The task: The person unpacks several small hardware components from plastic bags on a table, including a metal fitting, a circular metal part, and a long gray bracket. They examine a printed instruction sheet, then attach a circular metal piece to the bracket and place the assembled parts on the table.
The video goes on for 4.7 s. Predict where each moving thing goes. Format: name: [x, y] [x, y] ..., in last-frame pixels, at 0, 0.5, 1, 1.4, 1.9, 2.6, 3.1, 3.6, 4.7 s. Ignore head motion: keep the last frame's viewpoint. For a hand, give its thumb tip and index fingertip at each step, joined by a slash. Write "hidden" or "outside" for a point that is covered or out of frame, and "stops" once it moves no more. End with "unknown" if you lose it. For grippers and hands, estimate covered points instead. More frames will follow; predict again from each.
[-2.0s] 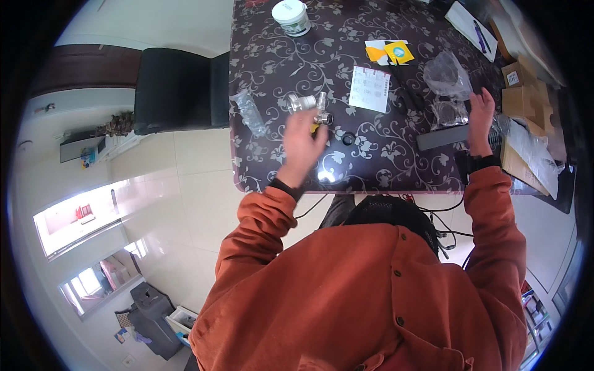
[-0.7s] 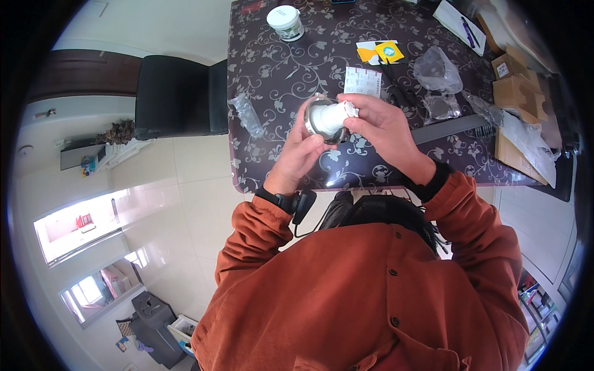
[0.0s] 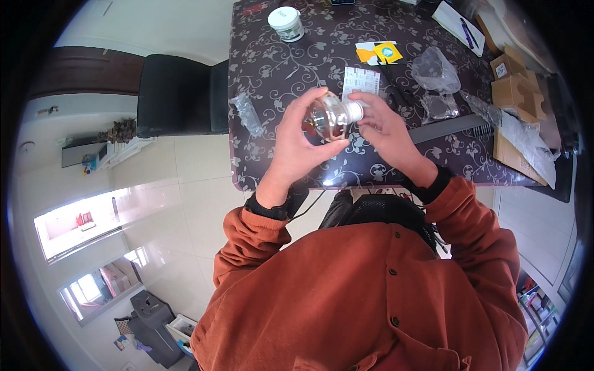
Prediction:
round chrome drain cover with white stem: [334, 116] [359, 127] [385, 142] [385, 139] [378, 126] [375, 129] [383, 130] [386, 132] [391, 127]
chrome elbow hose fitting: [314, 103] [314, 103] [317, 105] [314, 108] [334, 104] [370, 123] [385, 114] [391, 111] [388, 108]
metal hose clamp with yellow key: [308, 124] [308, 124] [313, 125] [312, 120] [311, 112] [356, 129] [373, 119] [370, 111] [301, 107]
left hand: [344, 144]/[323, 90] [369, 154]/[358, 133] [320, 126]/[318, 106] [320, 117]/[315, 108] [314, 96]/[327, 107] [364, 104]/[364, 121] [376, 131]/[375, 103] [380, 122]/[381, 105] [309, 106]/[307, 99]
right hand: [358, 124]/[351, 94] [352, 145]/[351, 112] [375, 156]/[375, 140] [376, 151]/[376, 135] [368, 134]/[372, 118] [368, 140]/[371, 113] [372, 144]/[368, 120] [377, 147]/[370, 120] [382, 140]/[377, 119]

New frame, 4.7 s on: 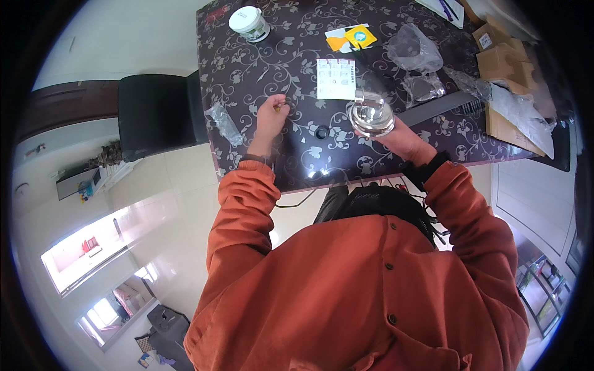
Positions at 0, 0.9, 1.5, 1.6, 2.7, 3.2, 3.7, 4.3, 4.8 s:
round chrome drain cover with white stem: [372, 117] [372, 120] [386, 96] [387, 95] [377, 101] [379, 95] [375, 98] [371, 104] [398, 92]
chrome elbow hose fitting: [365, 100] [298, 110] [300, 116] [303, 117] [299, 114] stops
black rubber ring: [322, 133] [322, 133] [322, 133] [322, 133] [352, 128] [357, 122] [357, 121] [351, 126] [348, 129]
left hand: [286, 105]/[283, 97] [296, 107]/[291, 105] [299, 115]/[292, 106] [303, 119]/[298, 114] [355, 140]/[352, 126] [363, 134]/[358, 112] [363, 132]/[359, 108] [362, 127]/[355, 104] [352, 142]/[348, 125]
right hand: [364, 133]/[357, 111] [363, 136]/[357, 113] [395, 95]/[372, 94] [398, 94]/[376, 94] [381, 101]/[380, 92] [392, 95]/[384, 85] [376, 114]/[384, 97] [370, 126]/[377, 102] [403, 104]/[399, 69]

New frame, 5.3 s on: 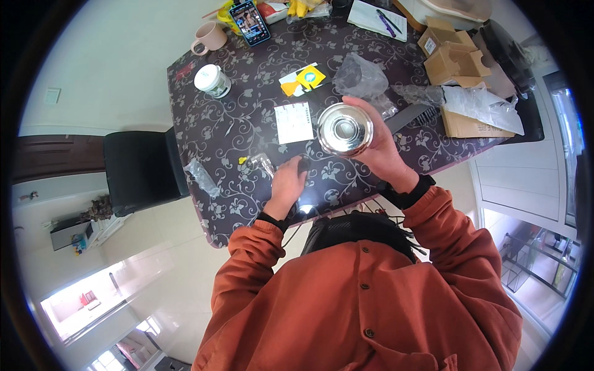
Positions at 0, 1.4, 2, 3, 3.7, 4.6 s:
round chrome drain cover with white stem: [344, 130] [325, 156] [322, 147] [316, 133] [328, 137] [363, 131]
left hand: [305, 173]/[299, 159] [319, 169]/[319, 159] [325, 165]/[319, 149] [322, 161]/[312, 134] [333, 169]/[328, 134] [247, 162]/[244, 157]
right hand: [339, 154]/[344, 99] [325, 170]/[314, 129] [325, 166]/[323, 119] [329, 147]/[321, 121] [324, 158]/[317, 123] [357, 146]/[361, 117]

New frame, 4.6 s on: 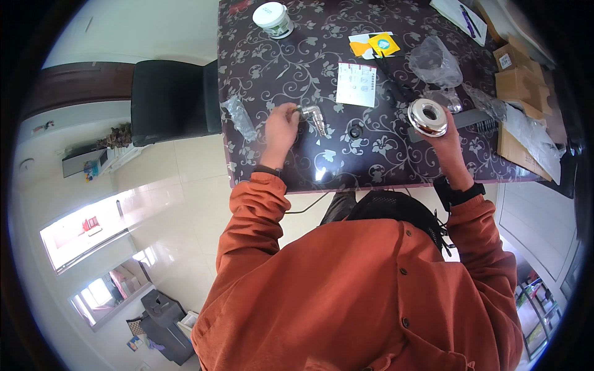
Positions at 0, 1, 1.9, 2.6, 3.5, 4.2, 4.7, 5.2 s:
round chrome drain cover with white stem: [428, 118] [419, 128] [417, 137] [423, 143] [417, 145] [417, 143] [423, 138] [422, 141]
chrome elbow hose fitting: [315, 116] [322, 109] [324, 96] [329, 90] [323, 81] stops
metal hose clamp with yellow key: [297, 108] [297, 108] hidden hidden [302, 105] [317, 113] [325, 115] [309, 116]
left hand: [295, 112]/[292, 106] [318, 104]/[323, 94] [325, 103]/[316, 87] [323, 90]/[318, 81] [309, 118]/[299, 97] [326, 121]/[313, 109] [331, 123]/[319, 108] [316, 124]/[304, 108]
right hand: [419, 130]/[430, 103] [407, 137]/[422, 108] [408, 147]/[420, 119] [414, 153]/[427, 125] [408, 156]/[420, 127] [408, 154]/[420, 124] [415, 149]/[425, 120] [412, 153]/[425, 123]

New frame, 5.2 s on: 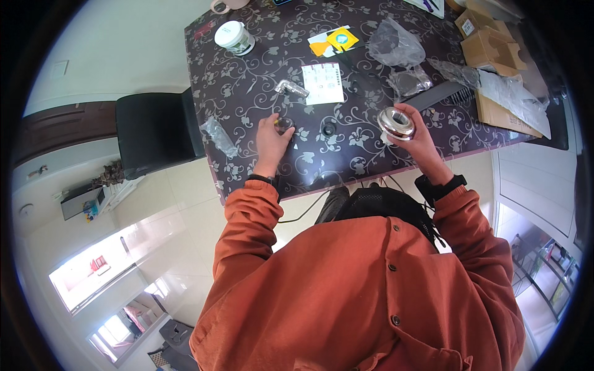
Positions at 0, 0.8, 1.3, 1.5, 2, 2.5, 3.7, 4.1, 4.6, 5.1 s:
round chrome drain cover with white stem: [395, 124] [410, 115] [416, 103] [429, 91] [428, 77] [425, 95] [446, 126] [482, 134] [463, 116] [438, 121]
chrome elbow hose fitting: [291, 87] [291, 87] [299, 91] [320, 86] [365, 100] [349, 90] [372, 86] [370, 57] [289, 92] [290, 89]
left hand: [292, 129]/[278, 116] [285, 123]/[275, 106] [293, 98]/[291, 83] [319, 96]/[309, 86] [364, 114]/[359, 90] [349, 106]/[336, 83] [367, 100]/[371, 68] [332, 58]/[330, 30] [277, 91]/[277, 92] [270, 97]/[262, 89]
right hand: [388, 138]/[395, 106] [397, 125]/[400, 102] [412, 112]/[407, 95] [417, 102]/[402, 92] [415, 88]/[394, 85] [385, 115]/[404, 75] [389, 114]/[380, 79] [410, 93]/[384, 91] [422, 120]/[413, 99] [417, 127]/[415, 102]

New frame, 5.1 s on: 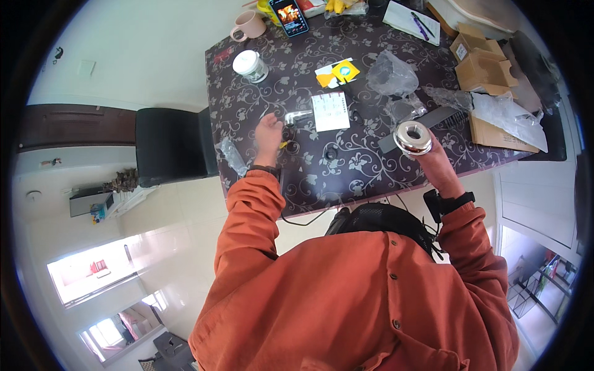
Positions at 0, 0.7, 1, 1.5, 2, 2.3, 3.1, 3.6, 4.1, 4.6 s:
round chrome drain cover with white stem: [412, 138] [395, 161] [398, 163] [367, 158] [313, 149] [315, 141] [334, 130] stops
metal hose clamp with yellow key: [287, 145] [300, 149] [309, 150] [288, 141] stops
black rubber ring: [331, 153] [331, 153] [331, 153] [315, 153] [300, 153] stops
large clear plastic bag with a small black washer: [392, 74] [392, 74] [392, 74] [392, 74] [392, 74] [392, 74] [395, 74] [357, 107] [360, 175] [378, 171]
left hand: [280, 123]/[273, 115] [307, 157]/[298, 141] [315, 156]/[305, 142] [326, 163]/[333, 151] [304, 159]/[303, 143] [288, 157]/[284, 142] [294, 170]/[289, 148] [315, 141]/[285, 105] [333, 164]/[332, 152] [342, 134]/[337, 129]
right hand: [408, 151]/[408, 128] [393, 175]/[390, 152] [389, 172]/[388, 161] [362, 169]/[366, 159] [326, 160]/[327, 148] [334, 156]/[339, 140] [410, 78]/[415, 89] [383, 120]/[380, 115] [407, 178]/[396, 170] [411, 186]/[411, 166]

